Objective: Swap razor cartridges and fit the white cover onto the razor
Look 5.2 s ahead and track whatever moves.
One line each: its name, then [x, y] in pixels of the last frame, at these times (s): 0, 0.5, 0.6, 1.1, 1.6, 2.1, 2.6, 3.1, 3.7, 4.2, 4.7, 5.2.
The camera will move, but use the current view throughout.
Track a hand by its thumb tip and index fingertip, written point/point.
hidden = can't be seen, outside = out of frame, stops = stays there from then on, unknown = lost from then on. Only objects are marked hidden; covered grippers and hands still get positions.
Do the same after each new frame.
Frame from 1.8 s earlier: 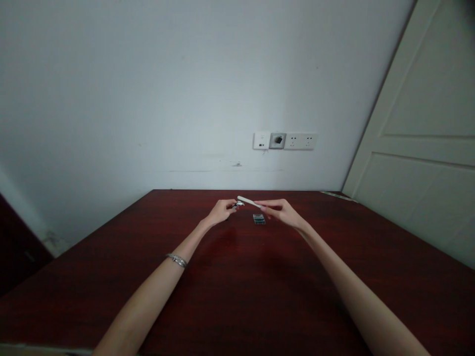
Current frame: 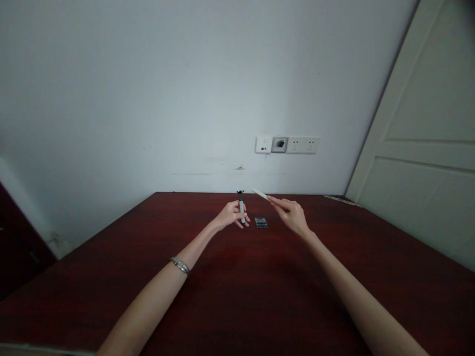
white toothbrush: [269, 201] [268, 201] [267, 200] [260, 203] [257, 214] [255, 215] [254, 215] [253, 217] [252, 216] [252, 217] [259, 207] [265, 216]
left hand: [249, 216]/[245, 211] [249, 219]/[246, 214] [249, 219]/[246, 214] [247, 218]/[244, 213] [247, 218]/[245, 213] [247, 218]/[246, 213] [247, 217]/[244, 212] [246, 215]/[243, 211] [246, 217]/[245, 212] [247, 217]/[246, 211] [242, 215]/[244, 211] [236, 210]/[243, 211]
right hand: [273, 204]/[268, 196] [271, 206]/[266, 198] [270, 205]/[265, 197] [259, 204]/[256, 199] [253, 212]/[252, 211] [251, 212]/[250, 213] [251, 212]/[250, 214] [250, 214]/[248, 216] [248, 214]/[246, 216] [249, 215]/[246, 218] [260, 206]/[255, 211] [264, 217]/[263, 223]

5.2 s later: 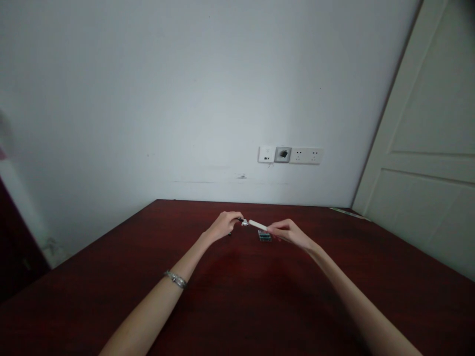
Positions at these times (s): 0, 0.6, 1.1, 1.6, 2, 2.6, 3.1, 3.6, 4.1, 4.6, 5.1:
white toothbrush: [269, 229] [263, 231] [269, 225] [268, 221] [268, 219] [266, 230] [264, 234] [264, 236] [264, 231] [266, 227] [266, 225]
left hand: [238, 221]/[246, 222] [238, 223]/[245, 225] [242, 223]/[245, 221] [250, 233]/[249, 228] stops
right hand: [268, 230]/[266, 237] [265, 231]/[266, 238] [269, 225]/[267, 230] [267, 220]/[265, 223] [269, 219]/[265, 220] [259, 218]/[257, 221] [258, 221]/[254, 224] [260, 222]/[255, 223] [261, 219]/[255, 221] [263, 221]/[259, 220] [265, 219]/[259, 222]

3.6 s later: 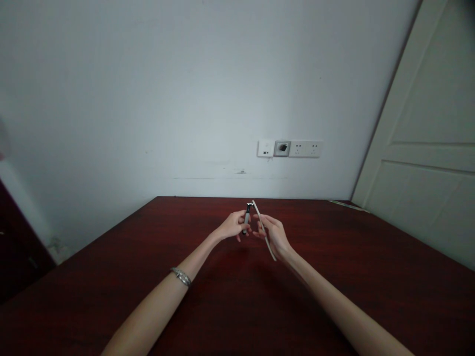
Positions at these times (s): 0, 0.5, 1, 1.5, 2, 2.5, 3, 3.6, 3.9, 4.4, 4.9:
grey and black razor handle: [247, 219] [245, 216] [246, 217] [247, 217] [247, 216] [247, 217] [246, 214] [244, 214] [243, 217] [243, 215] [238, 209]
white toothbrush: [264, 229] [264, 225] [266, 220] [266, 218] [263, 223] [269, 214] [278, 212] [276, 212] [272, 218] [270, 219] [265, 225]
left hand: [251, 228]/[250, 221] [249, 226]/[248, 220] [250, 227]/[247, 221] [252, 228]/[249, 222] [250, 226]/[251, 220] [250, 226]/[250, 221] [248, 224]/[249, 219] [247, 223]/[248, 219] [243, 220]/[248, 220] [239, 218]/[248, 219] [240, 213]/[243, 211]
right hand: [260, 215]/[255, 216] [261, 213]/[255, 215] [263, 215]/[259, 214] [265, 212]/[259, 216] [261, 217]/[255, 218] [266, 215]/[261, 213] [272, 213]/[268, 212] [272, 212]/[267, 212] [264, 216]/[260, 220] [261, 218]/[258, 221] [260, 214]/[254, 216]

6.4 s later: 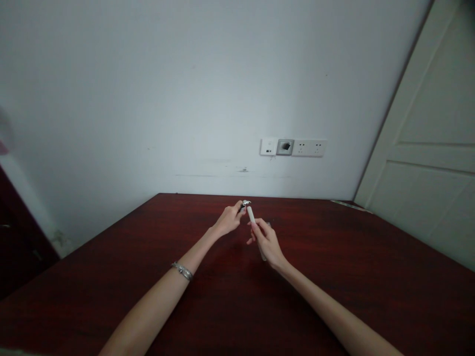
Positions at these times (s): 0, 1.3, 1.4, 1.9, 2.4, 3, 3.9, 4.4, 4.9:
grey and black razor handle: [243, 207] [245, 208] [247, 210] [239, 204] [236, 200] [233, 199] [237, 202] [241, 207] [245, 208]
white toothbrush: [255, 229] [256, 226] [257, 228] [265, 224] [270, 220] [259, 242] stops
left hand: [244, 212]/[246, 211] [247, 214]/[250, 209] [248, 216]/[252, 212] [242, 209]/[243, 207] [240, 206]/[239, 203] [238, 206]/[237, 202] [240, 210]/[240, 206] [244, 214]/[243, 209] [248, 214]/[248, 209]
right hand: [254, 223]/[249, 225] [254, 218]/[249, 225] [253, 218]/[249, 226] [261, 210]/[255, 207] [262, 212]/[260, 209] [256, 243]/[249, 241] [260, 244]/[253, 239] [273, 219]/[269, 221] [267, 224]/[265, 226]

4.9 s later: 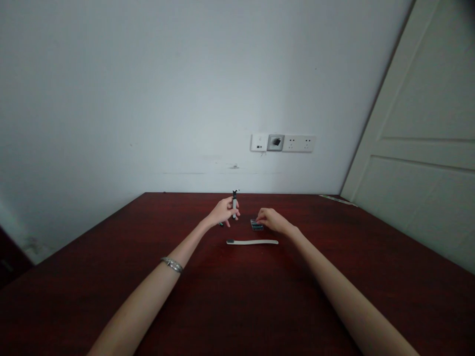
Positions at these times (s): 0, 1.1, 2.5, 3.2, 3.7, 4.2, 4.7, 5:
grey and black razor handle: [235, 206] [233, 206] [236, 206] [234, 205] [233, 205] [233, 204] [227, 208] [233, 218]
dark razor cartridge: [255, 222] [255, 222] [247, 209] [244, 209] [244, 209] [244, 207] [248, 200] [245, 195]
left hand: [238, 212]/[238, 207] [237, 213]/[236, 208] [242, 211]/[240, 209] [241, 209]/[239, 208] [240, 209]/[239, 209] [240, 209]/[239, 207] [237, 211]/[232, 207] [242, 227]/[237, 218]
right hand: [258, 222]/[256, 223] [258, 222]/[256, 225] [248, 209]/[246, 211] [248, 210]/[244, 207] [249, 211]/[245, 207] [250, 209]/[247, 207] [252, 202]/[250, 199] [251, 199]/[247, 197]

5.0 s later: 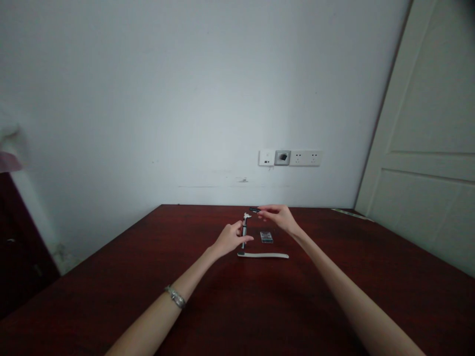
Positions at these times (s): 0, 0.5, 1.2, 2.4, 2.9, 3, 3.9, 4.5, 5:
grey and black razor handle: [244, 230] [248, 229] [251, 230] [251, 231] [252, 231] [252, 231] [250, 229] [244, 218] [248, 219]
dark razor cartridge: [255, 209] [252, 210] [252, 212] [252, 214] [252, 214] [253, 214] [251, 212] [241, 201] [246, 198]
left hand: [253, 240]/[248, 230] [257, 234]/[247, 234] [260, 235]/[248, 236] [259, 233]/[250, 243] [259, 232]/[250, 244] [258, 232]/[251, 244] [256, 229]/[252, 239] [247, 211]/[252, 212] [250, 210]/[256, 214]
right hand: [260, 213]/[257, 210] [258, 213]/[255, 209] [257, 214]/[254, 212] [258, 216]/[255, 215] [259, 216]/[255, 217] [259, 216]/[255, 217] [258, 215]/[253, 213] [258, 221]/[259, 227] [250, 228]/[256, 237]

